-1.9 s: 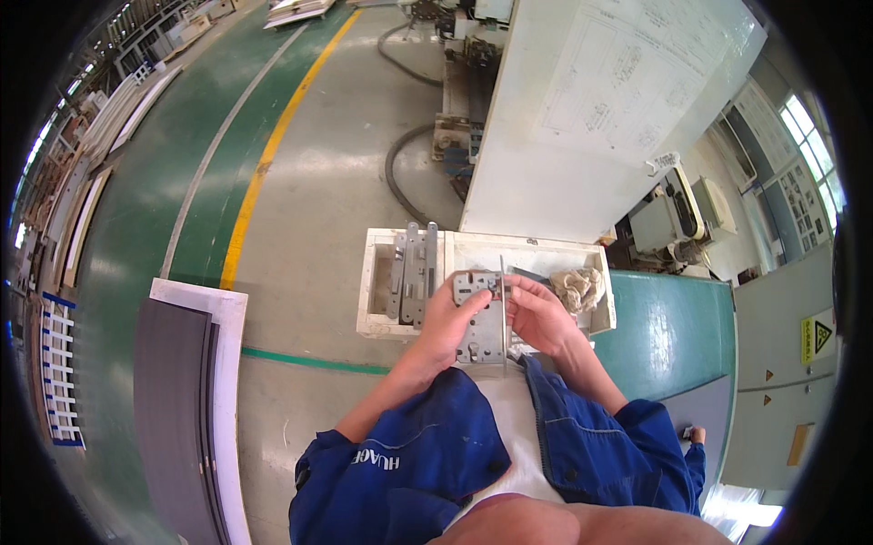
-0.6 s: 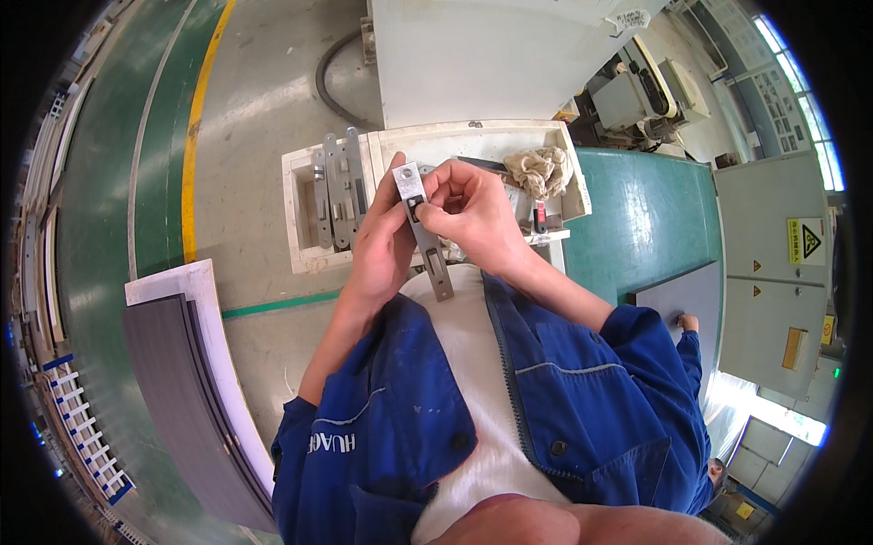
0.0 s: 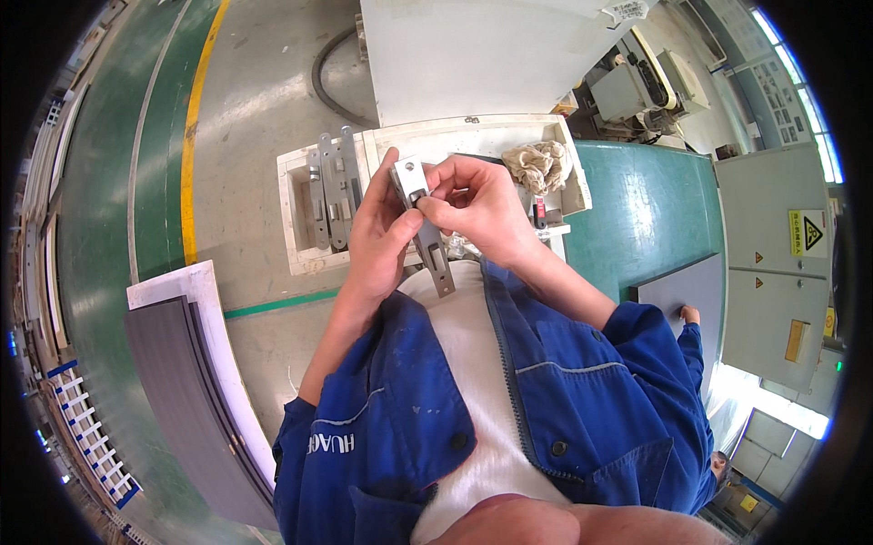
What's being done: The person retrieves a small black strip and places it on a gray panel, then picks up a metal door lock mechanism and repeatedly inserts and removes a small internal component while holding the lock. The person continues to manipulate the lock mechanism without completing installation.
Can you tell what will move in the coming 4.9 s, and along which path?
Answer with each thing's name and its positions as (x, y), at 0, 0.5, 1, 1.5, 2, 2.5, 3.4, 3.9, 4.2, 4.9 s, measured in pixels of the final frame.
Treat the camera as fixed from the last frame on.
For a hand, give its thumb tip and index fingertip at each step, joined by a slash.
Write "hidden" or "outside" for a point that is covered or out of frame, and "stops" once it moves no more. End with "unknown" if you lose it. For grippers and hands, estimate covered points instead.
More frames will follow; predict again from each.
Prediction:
gray metal mortise door lock: (421, 225) (421, 225) (410, 229) (416, 239) (419, 249) stops
left hand: (421, 212)/(396, 154) (426, 217)/(398, 150) (432, 212)/(399, 160) (419, 214)/(405, 177) (409, 224)/(410, 188) (408, 232)/(409, 192) stops
right hand: (424, 205)/(425, 197) (426, 205)/(425, 195) (431, 203)/(427, 188) (433, 216)/(430, 201) (421, 229)/(429, 218) (423, 234)/(429, 228) stops

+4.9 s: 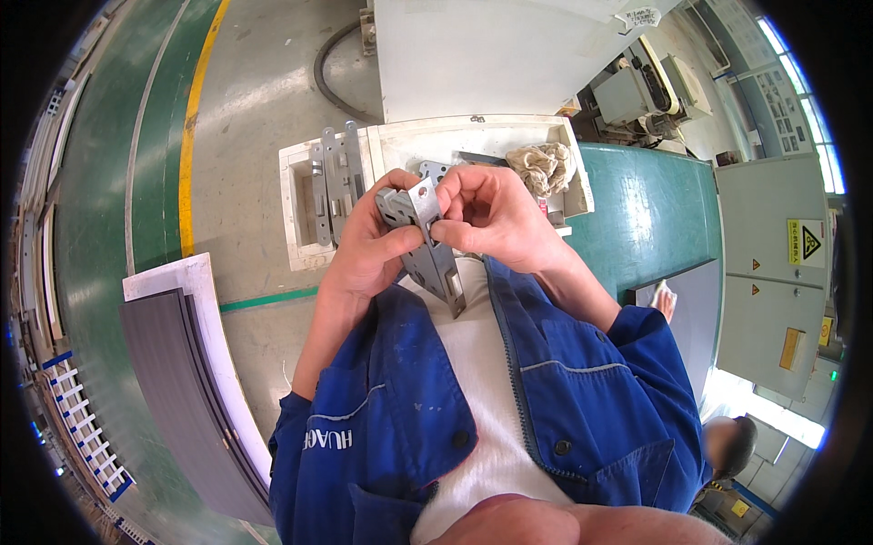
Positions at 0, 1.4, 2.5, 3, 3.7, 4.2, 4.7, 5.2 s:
gray metal mortise door lock: (426, 249) (372, 219) (436, 189) (445, 189) (448, 194) (447, 195) (454, 198) (460, 203)
left hand: (421, 233)/(420, 188) (290, 178)/(341, 197) (409, 200)/(409, 171) (407, 188)/(403, 167) (401, 200)/(395, 177) (408, 194)/(403, 165) (419, 194)/(417, 164) (429, 200)/(423, 181)
right hand: (436, 233)/(437, 221) (415, 249)/(405, 184) (441, 225)/(464, 177) (444, 205)/(455, 189) (444, 211)/(451, 188) (448, 202)/(447, 179) (466, 185)/(443, 184) (467, 199)/(455, 192)

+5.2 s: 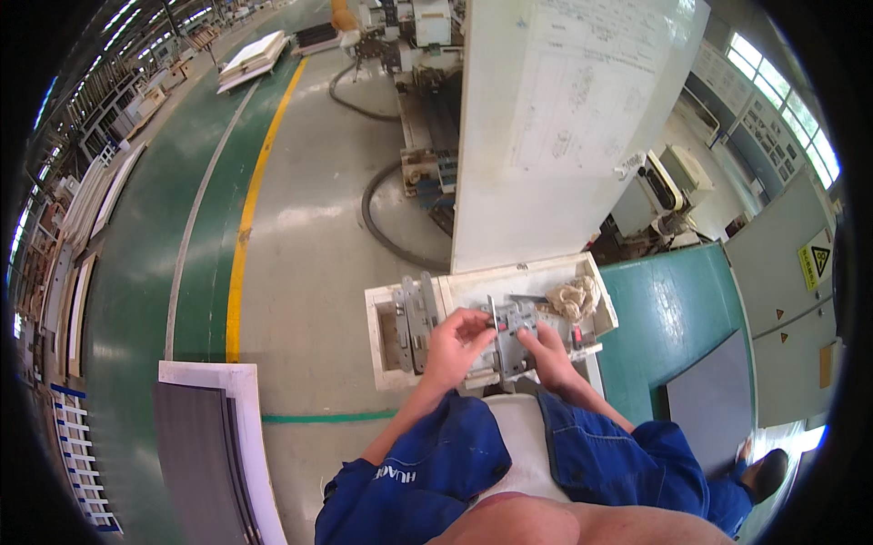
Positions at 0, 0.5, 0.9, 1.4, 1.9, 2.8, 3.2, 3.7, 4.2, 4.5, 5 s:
left hand: (491, 335)/(486, 320) (488, 335)/(481, 323) (496, 327)/(490, 314) (501, 333)/(501, 318) (505, 342)/(502, 328) (504, 341)/(497, 340) (506, 334)/(502, 332) (512, 338)/(504, 327) (515, 332)/(497, 328) (514, 324)/(493, 326) (509, 331)/(506, 314)
right hand: (519, 332)/(509, 327) (507, 344)/(501, 335) (517, 326)/(510, 313) (524, 317)/(516, 313) (527, 322)/(518, 322) (526, 326)/(519, 327) (529, 324)/(522, 329) (533, 325)/(523, 327) (524, 318)/(520, 297) (500, 346)/(499, 300) (504, 337)/(500, 320)

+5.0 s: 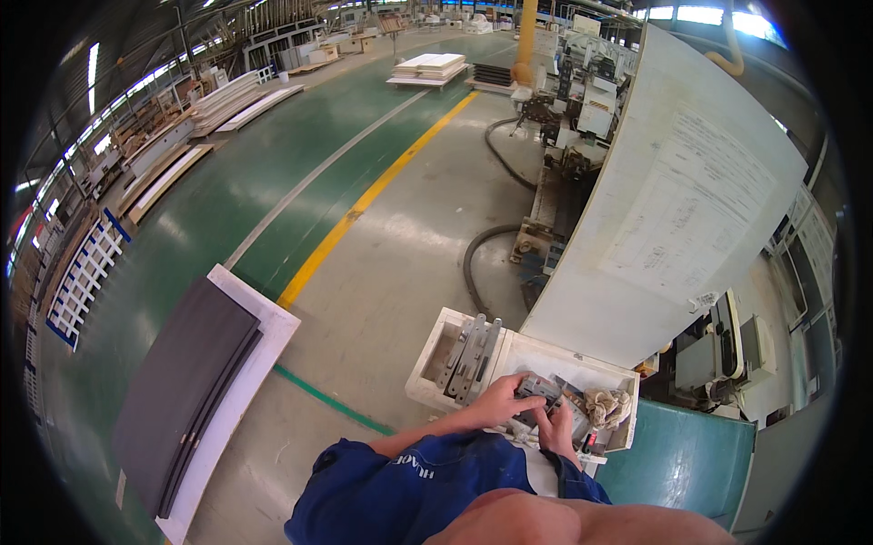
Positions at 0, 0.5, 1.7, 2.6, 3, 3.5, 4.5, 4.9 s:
left hand: (540, 400)/(545, 385) (539, 395)/(538, 384) (537, 386)/(536, 381) (539, 375)/(542, 374) (541, 377)/(545, 374) (542, 383)/(543, 380) (534, 377)/(542, 376) (534, 379)/(542, 377)
right hand: (533, 404)/(537, 389) (553, 401)/(558, 392) (557, 401)/(560, 387) stops

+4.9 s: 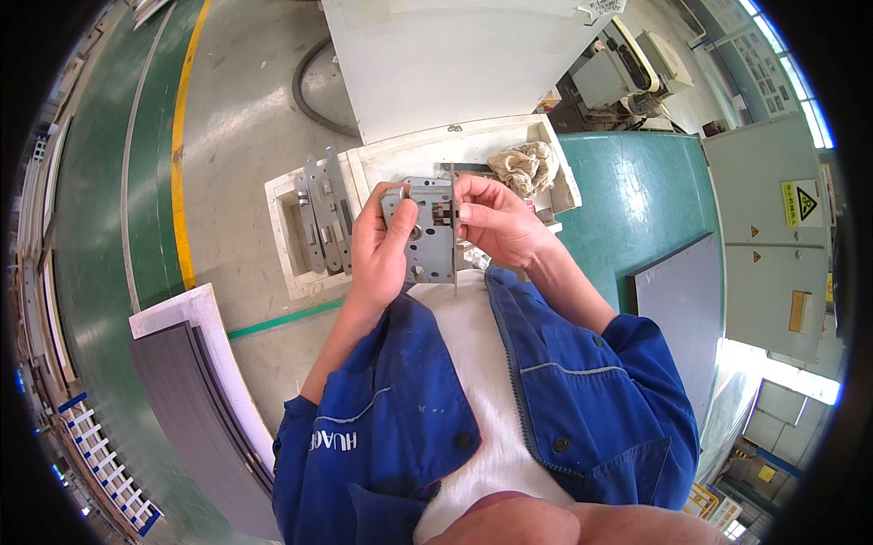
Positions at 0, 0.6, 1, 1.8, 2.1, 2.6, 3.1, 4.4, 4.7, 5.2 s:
gray metal mortise door lock: (426, 230) (428, 232) (430, 233) (421, 232) (422, 231) (424, 231) (425, 245) (428, 240) (433, 241) (416, 250)
left hand: (406, 204)/(415, 193) (408, 206)/(416, 193) (409, 207)/(419, 193) (400, 202)/(408, 187) (395, 200)/(405, 178) (408, 204)/(412, 186) (385, 207)/(409, 191) (396, 197)/(412, 185) (424, 211)/(419, 180) (400, 217)/(413, 191)
right hand: (461, 209)/(455, 201) (466, 213)/(458, 204) (462, 214)/(458, 207) (456, 217)/(456, 206) (449, 228)/(458, 189) (447, 234)/(458, 194) (446, 238)/(441, 213) (449, 215)/(435, 207) (443, 215)/(435, 206) (420, 226)/(421, 218)

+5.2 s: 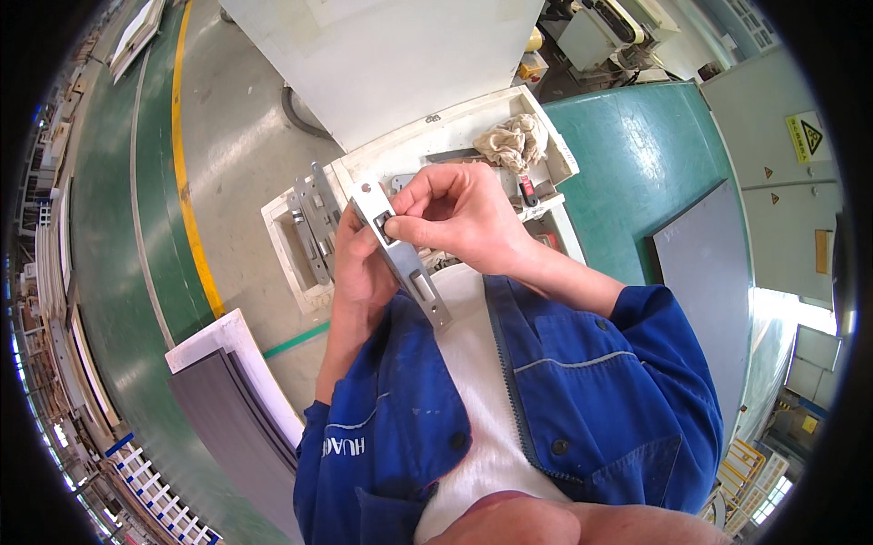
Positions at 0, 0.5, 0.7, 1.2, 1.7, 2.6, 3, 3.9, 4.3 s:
gray metal mortise door lock: (397, 252) (396, 251) (399, 249) (407, 246) (408, 249) (407, 242) (408, 241) (421, 238) (350, 251)
left hand: (374, 222)/(389, 193) (368, 216)/(394, 197) (373, 213)/(397, 194) (364, 207)/(384, 189) (363, 213)/(394, 192) (368, 210)/(380, 191) (376, 213)/(390, 202) (406, 205)/(405, 197) (332, 222)/(326, 214)
right hand: (395, 228)/(396, 219) (402, 223)/(394, 218) (405, 218)/(393, 213) (414, 231)/(399, 201) (412, 235)/(395, 205) (426, 227)/(413, 205) (420, 222)/(417, 205) (432, 207)/(429, 199) (425, 212)/(417, 194)

